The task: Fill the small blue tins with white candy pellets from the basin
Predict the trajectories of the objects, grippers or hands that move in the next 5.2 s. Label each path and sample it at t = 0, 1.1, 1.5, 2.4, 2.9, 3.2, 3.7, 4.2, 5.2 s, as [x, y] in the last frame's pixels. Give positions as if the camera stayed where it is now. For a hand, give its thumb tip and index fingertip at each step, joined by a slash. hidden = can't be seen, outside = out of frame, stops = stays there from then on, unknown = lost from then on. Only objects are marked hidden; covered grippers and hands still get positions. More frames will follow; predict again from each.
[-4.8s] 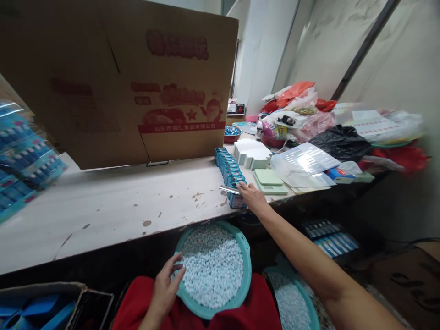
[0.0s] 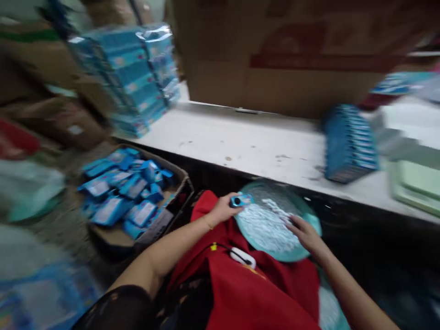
narrow metal scoop: [277, 211] [282, 209] [285, 210] [261, 214] [283, 208] [281, 210] [285, 223] [261, 213] [277, 208]
small blue tin: [241, 200] [264, 206] [263, 207] [244, 195] [256, 200] [261, 207] [249, 198] [244, 196] [257, 205]
left hand: [246, 211]/[244, 198] [263, 211]/[263, 201] [263, 212]/[264, 202] [249, 201]/[243, 193] [258, 206]/[256, 197] [263, 212]/[263, 201] [254, 204]/[249, 195] [249, 202]/[244, 193] [260, 210]/[258, 200]
right hand: [291, 223]/[286, 219] [297, 217]/[292, 214] [300, 218]/[292, 216] [261, 219]/[260, 214] [296, 222]/[290, 214] [294, 218]/[290, 217] [296, 230]/[292, 225] [264, 220]/[263, 213] [295, 214]/[288, 213]

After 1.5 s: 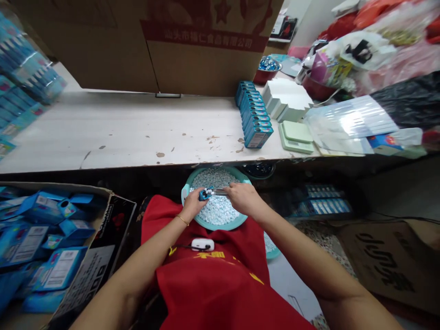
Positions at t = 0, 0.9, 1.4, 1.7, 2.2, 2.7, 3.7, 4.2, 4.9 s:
narrow metal scoop: [219, 192] [209, 200] [219, 190] [216, 194] [227, 200] [208, 199] [212, 194] [210, 201] [217, 192]
small blue tin: [206, 194] [182, 192] [197, 191] [203, 195] [189, 193] [183, 193] [199, 195] [186, 194] [197, 193]
left hand: [207, 199]/[206, 189] [188, 197]/[183, 190] [200, 197]/[196, 188] [206, 200]/[204, 190] [195, 198]/[189, 189] [190, 198]/[184, 190] [203, 200]/[199, 190] [191, 199]/[186, 191] [201, 197]/[197, 188]
right hand: [230, 194]/[226, 194] [210, 204]/[208, 199] [230, 197]/[225, 192] [226, 197]/[224, 197] [235, 201]/[231, 199] [212, 204]/[210, 198] [226, 194]/[222, 194] [213, 204]/[210, 200] [229, 198]/[224, 191]

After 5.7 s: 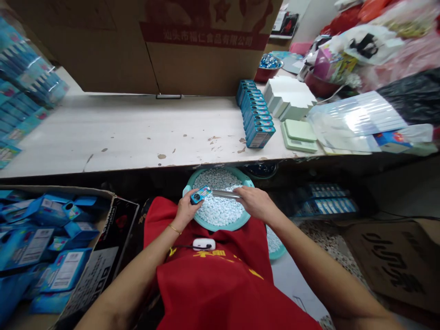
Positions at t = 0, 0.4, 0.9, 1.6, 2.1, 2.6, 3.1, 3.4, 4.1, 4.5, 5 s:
narrow metal scoop: [225, 193] [213, 201] [220, 195] [227, 195] [229, 187] [217, 181] [282, 131] [231, 179] [220, 206] [217, 208] [222, 205]
small blue tin: [200, 195] [188, 196] [197, 194] [200, 194] [191, 186] [212, 191] [262, 143] stops
left hand: [203, 200]/[199, 191] [194, 202]/[189, 192] [200, 200]/[196, 191] [202, 200]/[201, 189] [197, 194]/[195, 183] [222, 196]/[217, 181] [155, 191]/[150, 183] [97, 229]/[89, 224] [84, 240]/[64, 233] [37, 246]/[7, 240] [79, 229]/[75, 220]
right hand: [237, 199]/[234, 195] [215, 205]/[213, 201] [233, 201]/[228, 196] [238, 201]/[235, 197] [238, 197]/[237, 193] [233, 191]/[225, 177] [278, 142]/[279, 133] [235, 190]/[232, 184] [219, 220]/[221, 212] [219, 220]/[220, 215] [229, 215]/[228, 208]

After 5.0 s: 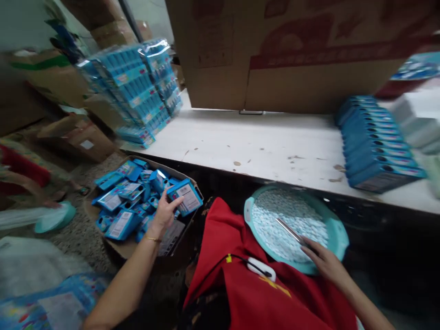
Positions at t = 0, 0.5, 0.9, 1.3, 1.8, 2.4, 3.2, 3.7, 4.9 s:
narrow metal scoop: [291, 232] [308, 238] [276, 223] [286, 216] [301, 219] [307, 219] [293, 218] [298, 215] [294, 213]
small blue tin: [185, 197] [221, 245] [230, 240] [250, 210] [275, 213] [273, 211] [258, 202] [276, 212] [263, 202]
left hand: [183, 196]/[179, 189] [219, 244]/[220, 231] [223, 249]/[234, 239] [251, 216]/[249, 207] [276, 220]/[277, 208] [270, 217]/[272, 206] [259, 209]/[256, 198] [272, 217]/[278, 206] [261, 209]/[259, 198]
right hand: [302, 248]/[298, 239] [325, 251]/[318, 244] [276, 226]/[274, 221] [296, 229]/[293, 220] [319, 232]/[310, 224] [328, 232]/[323, 227] [304, 230]/[300, 221] [316, 223]/[309, 217] [308, 228]/[303, 220]

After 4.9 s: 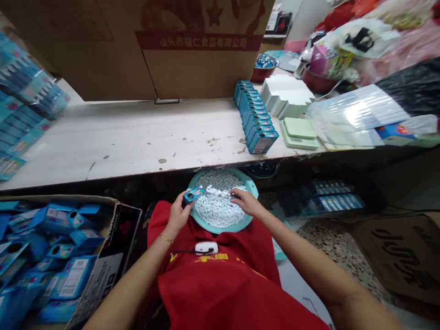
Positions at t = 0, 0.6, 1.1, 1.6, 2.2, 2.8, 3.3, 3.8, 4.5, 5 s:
narrow metal scoop: [220, 192] [214, 194] [217, 202] [217, 191] [213, 194] [240, 187] [231, 207] [230, 211] [231, 209] [233, 201]
small blue tin: [194, 194] [205, 196] [191, 196] [193, 194] [203, 196] [207, 173] [201, 140] stops
small blue tin: hidden hidden hidden hidden hidden hidden hidden hidden [56, 263] [157, 266]
left hand: [192, 202]/[190, 192] [202, 204]/[203, 192] [190, 203]/[188, 193] [192, 201]/[190, 192] [200, 204]/[201, 193] [206, 179]/[202, 169] [193, 146]/[184, 134] [88, 248]/[78, 242] [33, 275]/[39, 261] [145, 258]/[153, 250]
right hand: [231, 200]/[227, 195] [223, 196]/[223, 194] [222, 205]/[220, 202] [229, 199]/[226, 193] [222, 196]/[224, 195] [252, 194]/[248, 189] [241, 212]/[238, 207] [238, 214]/[236, 213] [239, 211]/[237, 210] [244, 204]/[242, 201]

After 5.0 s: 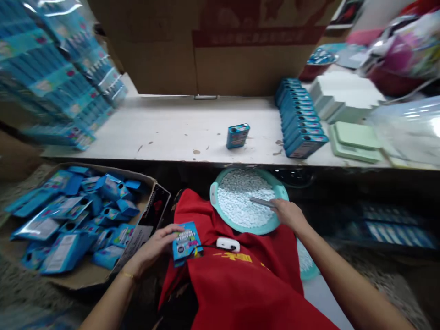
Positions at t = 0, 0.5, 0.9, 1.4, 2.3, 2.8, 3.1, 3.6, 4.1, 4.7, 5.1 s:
narrow metal scoop: [261, 202] [239, 196] [246, 192] [251, 196] [236, 196] [248, 193] [247, 195] [247, 194] [253, 203] [244, 189] [246, 192]
small blue tin: [186, 242] [195, 234] [214, 199] [235, 197] [216, 191] [230, 192] [232, 195] [234, 195] [220, 189] [218, 189] [233, 193]
left hand: [177, 232]/[183, 227] [196, 254]/[202, 235] [218, 205]/[214, 194] [234, 203]/[235, 191] [220, 198]/[215, 189] [231, 199]/[231, 188] [232, 201]/[233, 190] [234, 200]/[234, 190] [223, 195]/[219, 186] [222, 194]/[218, 185] [232, 199]/[232, 188]
right hand: [273, 207]/[271, 204] [239, 201]/[237, 195] [258, 201]/[254, 194] [262, 200]/[260, 199] [244, 203]/[241, 197] [262, 199]/[255, 195] [257, 198]/[258, 199] [257, 197]/[258, 198] [263, 207]/[259, 204] [256, 199]/[252, 192] [256, 196]/[256, 197]

